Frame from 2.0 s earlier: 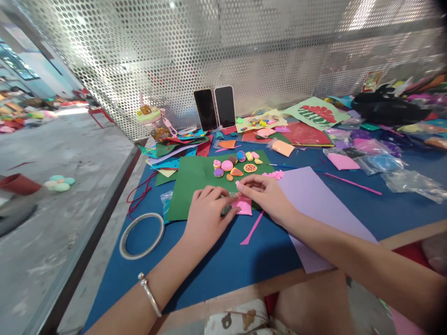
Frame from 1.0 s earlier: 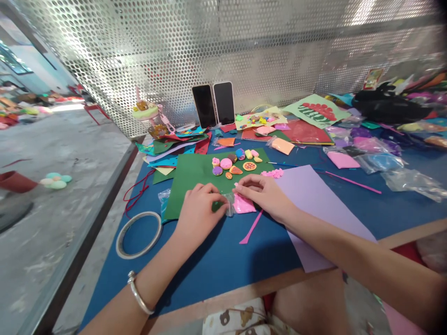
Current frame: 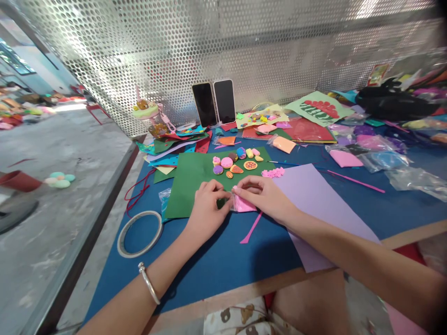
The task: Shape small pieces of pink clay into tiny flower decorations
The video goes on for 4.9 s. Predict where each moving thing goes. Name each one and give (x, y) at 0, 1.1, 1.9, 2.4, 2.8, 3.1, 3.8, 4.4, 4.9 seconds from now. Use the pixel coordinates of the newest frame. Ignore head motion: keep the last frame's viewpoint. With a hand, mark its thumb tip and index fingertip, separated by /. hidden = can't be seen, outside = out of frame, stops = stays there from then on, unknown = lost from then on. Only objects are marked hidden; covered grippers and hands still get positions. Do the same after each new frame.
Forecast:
small pink clay flower: (235, 189) (237, 182) (239, 181) (238, 182) (238, 182) (237, 185) (236, 187) (237, 187) (239, 180)
left hand: (233, 200)/(235, 202) (226, 191)/(228, 189) (220, 193)/(221, 194) (221, 193)/(221, 193) (222, 195)/(220, 197) (226, 200)/(227, 201) (229, 199)/(232, 202) (230, 197)/(232, 201) (226, 192)/(233, 182)
right hand: (234, 191)/(237, 194) (238, 186)/(240, 187) (238, 184)/(240, 186) (237, 186)/(239, 188) (238, 186)/(240, 188) (238, 187)/(239, 190) (237, 190)/(238, 192) (238, 190)/(239, 193) (239, 183)/(240, 184)

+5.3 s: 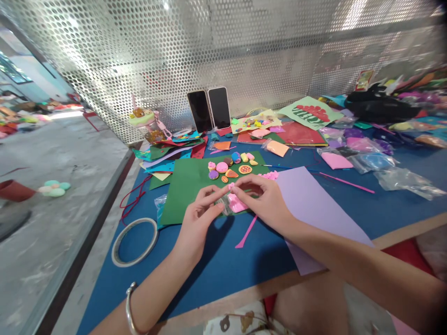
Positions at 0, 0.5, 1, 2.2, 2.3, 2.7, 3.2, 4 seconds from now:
small pink clay flower: (231, 186) (232, 185) (235, 183) (230, 193) (229, 193) (228, 195) (230, 192) (232, 184)
left hand: (224, 204)/(229, 189) (229, 211)/(234, 188) (222, 206)/(230, 188) (224, 202)/(227, 202) (223, 202)/(226, 201) (224, 203)/(226, 205) (225, 201)/(227, 203) (220, 207)/(227, 188)
right hand: (234, 190)/(233, 190) (234, 190)/(232, 187) (236, 188)/(236, 187) (233, 196)/(233, 197) (232, 196)/(233, 197) (231, 197)/(231, 200) (233, 196)/(233, 197) (235, 189)/(234, 189)

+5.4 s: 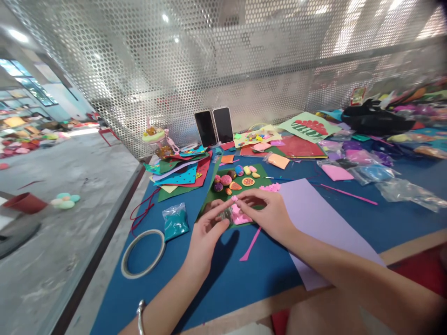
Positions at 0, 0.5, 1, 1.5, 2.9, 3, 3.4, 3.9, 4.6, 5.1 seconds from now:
small pink clay flower: (235, 199) (235, 198) (234, 205) (232, 206) (220, 187) (220, 186) (217, 188) (219, 189) (227, 187) (233, 203)
left hand: (230, 218)/(233, 201) (221, 214)/(226, 201) (220, 213)/(222, 210) (224, 212)/(228, 212) (212, 208)/(219, 192) (212, 209)/(217, 191) (213, 213)/(217, 192) (216, 214)/(218, 193) (211, 207)/(215, 206) (222, 217)/(228, 216)
right hand: (238, 202)/(235, 200) (237, 202)/(238, 203) (235, 207)/(237, 209) (235, 210)/(236, 211) (221, 190)/(225, 190) (221, 190)/(224, 190) (220, 193)/(222, 192) (222, 194)/(221, 192) (230, 192)/(227, 191) (237, 207)/(235, 208)

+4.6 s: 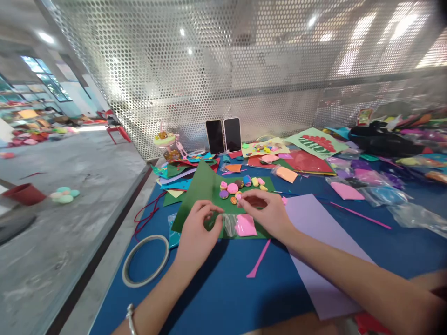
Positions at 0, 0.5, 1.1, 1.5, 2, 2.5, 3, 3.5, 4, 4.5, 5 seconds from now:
small pink clay flower: (238, 196) (243, 213) (240, 218) (243, 217) (238, 197) (238, 198) (236, 200) (238, 201) (239, 205) (237, 207) (238, 209)
left hand: (220, 215)/(224, 215) (230, 227)/(236, 227) (231, 224)/(236, 229) (231, 220)/(235, 224) (229, 214)/(233, 204) (229, 221)/(234, 202) (234, 224)/(235, 203) (237, 227)/(238, 205) (220, 218)/(227, 216) (231, 225)/(233, 224) (231, 227)/(234, 227)
right hand: (241, 202)/(239, 201) (246, 218)/(245, 219) (244, 223)/(242, 225) (245, 221)/(245, 223) (240, 201)/(239, 201) (240, 204)/(238, 202) (240, 207)/(235, 204) (241, 206)/(237, 204) (241, 212)/(241, 212) stops

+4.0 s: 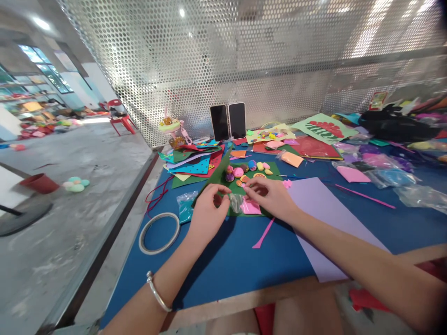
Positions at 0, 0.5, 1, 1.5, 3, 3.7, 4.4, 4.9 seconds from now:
left hand: (225, 197)/(232, 195) (236, 204)/(238, 204) (235, 206)/(239, 206) (234, 203)/(237, 206) (239, 206)/(242, 182) stops

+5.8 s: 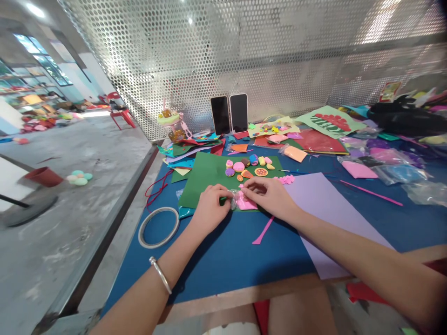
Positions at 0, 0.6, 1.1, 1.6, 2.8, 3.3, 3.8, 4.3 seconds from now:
left hand: (228, 201)/(239, 199) (236, 199)/(238, 198) (236, 197)/(238, 201) (229, 184)/(230, 184) (239, 200)/(246, 182) (230, 195)/(239, 183) (228, 198)/(226, 200) (232, 201)/(238, 200)
right hand: (243, 191)/(242, 193) (244, 194)/(243, 194) (244, 192)/(243, 194) (245, 186)/(244, 187) (249, 186)/(245, 183) (250, 185)/(248, 184) (246, 192)/(244, 194) (246, 193)/(244, 196)

